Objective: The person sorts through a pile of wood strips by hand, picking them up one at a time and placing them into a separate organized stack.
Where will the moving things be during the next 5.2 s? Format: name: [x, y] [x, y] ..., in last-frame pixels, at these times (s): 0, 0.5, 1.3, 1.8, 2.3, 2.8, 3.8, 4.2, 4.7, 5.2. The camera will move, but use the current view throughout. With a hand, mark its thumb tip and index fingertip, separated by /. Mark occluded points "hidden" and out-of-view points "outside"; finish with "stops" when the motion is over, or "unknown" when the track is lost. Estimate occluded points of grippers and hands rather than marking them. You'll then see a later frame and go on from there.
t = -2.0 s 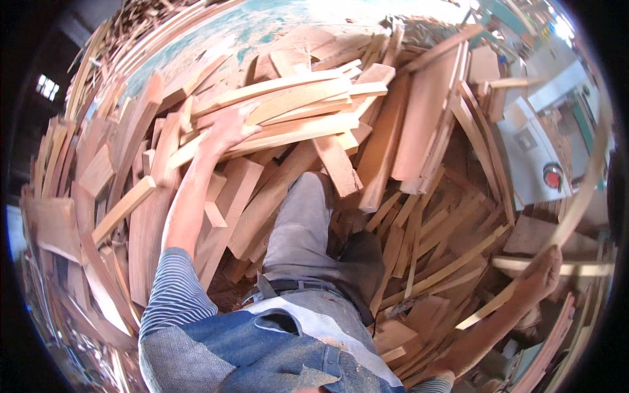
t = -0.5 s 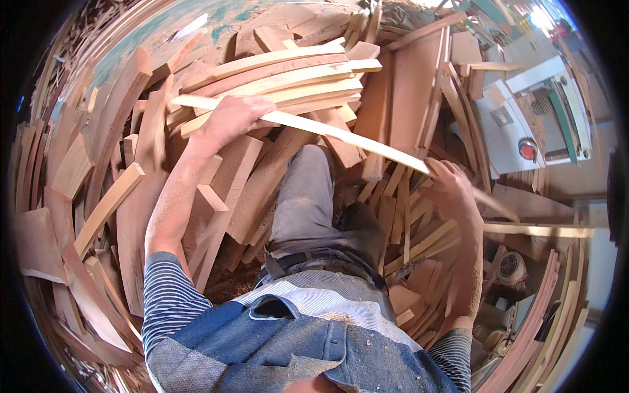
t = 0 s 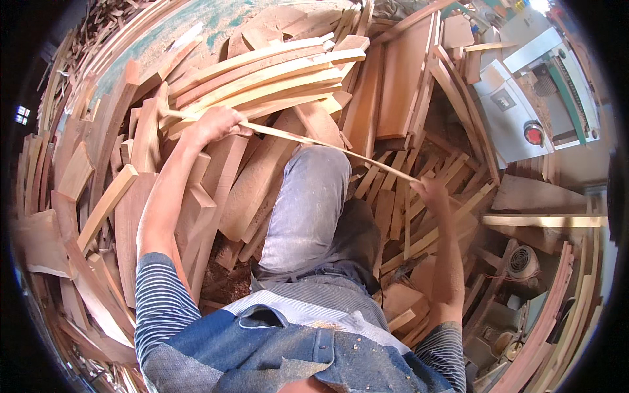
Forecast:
long thin pale wood strip: [319, 143] [312, 148] [309, 114] [332, 109] hidden hidden hidden hidden hidden hidden
dark narrow wood offcut: hidden hidden hidden hidden hidden hidden [413, 256] [416, 216] [389, 243] [405, 233]
left hand: [245, 134]/[243, 130] [239, 167]/[220, 169] [331, 112]/[329, 113] [332, 112]/[334, 116] [326, 179]/[318, 168] [331, 209]/[333, 201] [335, 205]/[335, 198] [335, 207]/[334, 198] [339, 211]/[339, 202] [344, 211]/[345, 201]
right hand: [413, 184]/[420, 190] [397, 206]/[403, 217] [357, 186]/[358, 170] [349, 200]/[344, 194] [380, 25]/[393, 28] [434, 301]/[438, 300] [403, 260]/[409, 263] [423, 211]/[434, 204] [390, 246]/[394, 246] [397, 250]/[399, 249]

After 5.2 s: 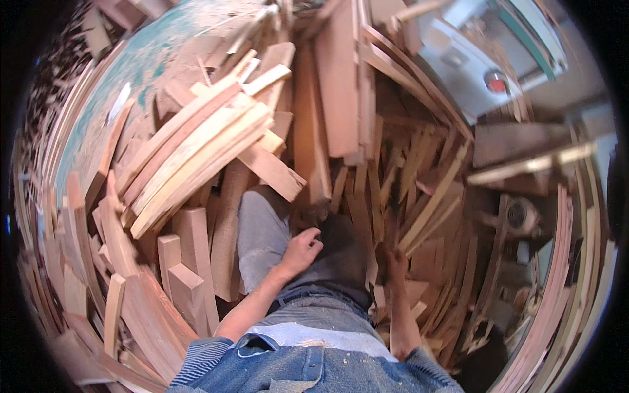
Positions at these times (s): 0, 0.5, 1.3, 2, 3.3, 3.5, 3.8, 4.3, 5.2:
dark narrow wood offcut: [390, 231] [313, 68] hidden hidden hidden hidden hidden hidden hidden
wide flat brown board: hidden hidden [362, 244] [393, 148] hidden hidden hidden hidden hidden
long thin yellowish wood strip: [432, 200] [432, 200] [432, 200] [432, 200] [432, 200] [432, 200] [429, 209] [371, 241] [416, 119]
tapered pale wood strip: [432, 224] [432, 224] [432, 224] [432, 224] [432, 224] [432, 224] [434, 224] [437, 208] [443, 140]
left hand: [320, 243]/[318, 232] [319, 243]/[316, 232] [315, 244]/[313, 234] [365, 247]/[363, 228] [295, 242]/[292, 234] [297, 242]/[294, 233] [297, 242]/[295, 236] [306, 245]/[303, 236] [293, 209]/[287, 200]
right hand: [388, 251]/[390, 247] [323, 105]/[328, 99] [369, 265]/[376, 264] [382, 238]/[386, 226] [420, 249]/[424, 243] [400, 257]/[409, 250] [384, 251]/[394, 252] [408, 261]/[408, 261] [422, 242]/[421, 240]

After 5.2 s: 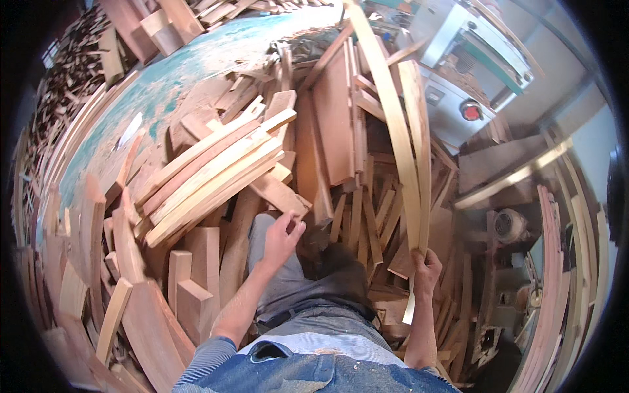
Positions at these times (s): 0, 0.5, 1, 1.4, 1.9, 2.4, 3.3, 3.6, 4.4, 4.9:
long thin yellowish wood strip: [399, 142] [265, 137] [191, 179] [181, 188] [239, 169] [292, 209] [284, 229] [340, 225] [244, 202] [259, 137]
tapered pale wood strip: [420, 152] [314, 154] [322, 123] hidden hidden hidden hidden hidden hidden hidden
left hand: [302, 225]/[297, 218] [304, 166]/[306, 163] [240, 204]/[243, 200] [237, 206]/[240, 200] [284, 216]/[276, 203] [227, 200]/[221, 177] [222, 245]/[199, 241] [247, 250]/[229, 255] [272, 192]/[270, 192] [279, 198]/[269, 194]
right hand: [416, 251]/[415, 252] [364, 253]/[363, 248] [330, 136]/[327, 137] [302, 170]/[299, 149] [348, 240]/[347, 225] [401, 231]/[406, 228] [367, 232]/[379, 233] [370, 269]/[373, 270] [321, 274]/[322, 256] [310, 195]/[310, 190]

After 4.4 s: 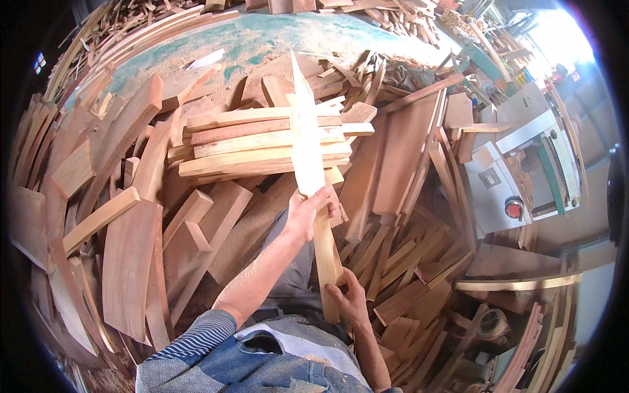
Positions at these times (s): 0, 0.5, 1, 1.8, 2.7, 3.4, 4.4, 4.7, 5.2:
long thin yellowish wood strip: [314, 187] [357, 146] hidden hidden hidden hidden hidden hidden hidden
short yellowish wood strip: hidden hidden hidden [377, 257] [418, 306] [293, 193] [294, 138] stops
straight tan wood strip: hidden hidden hidden hidden hidden hidden [347, 290] [369, 295] [361, 298]
curved pale wood strip: hidden hidden hidden [454, 256] [454, 256] [454, 256] [454, 256] [454, 256] [441, 256]
left hand: [331, 189]/[326, 188] [331, 198]/[318, 188] [309, 248]/[307, 242] [304, 254]/[304, 248] [335, 258]/[335, 249] [293, 204]/[300, 183] [254, 154]/[255, 124] [248, 158]/[251, 125] [243, 158]/[247, 126]
right hand: [328, 284]/[337, 268] [359, 210]/[360, 206] [417, 205]/[427, 201] [369, 283]/[373, 290] [409, 324]/[412, 320] [408, 245]/[406, 238] [343, 296]/[345, 299] [362, 299]/[364, 303] [359, 301]/[358, 309]

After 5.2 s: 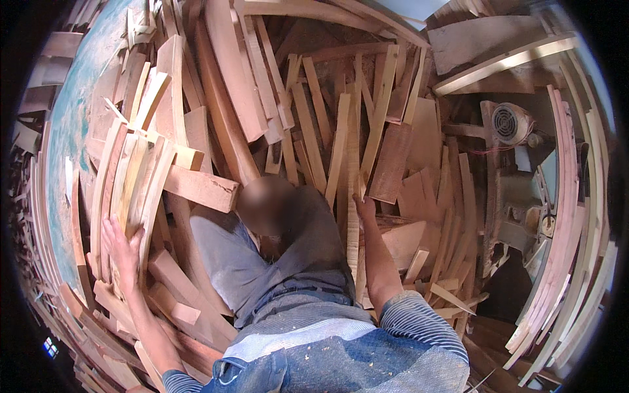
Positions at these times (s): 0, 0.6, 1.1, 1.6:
straight tan wood strip: [354, 187] [386, 182] [394, 187] [393, 191]
curved pale wood strip: [378, 120] [452, 150] [494, 205] [450, 286]
left hand: [137, 233]/[110, 217] [139, 230]/[113, 214] [140, 225]/[113, 208] [143, 221]/[117, 203]
right hand: [353, 193]/[361, 196] [382, 216]/[382, 220] [389, 223]/[388, 227] [388, 220]/[389, 223]

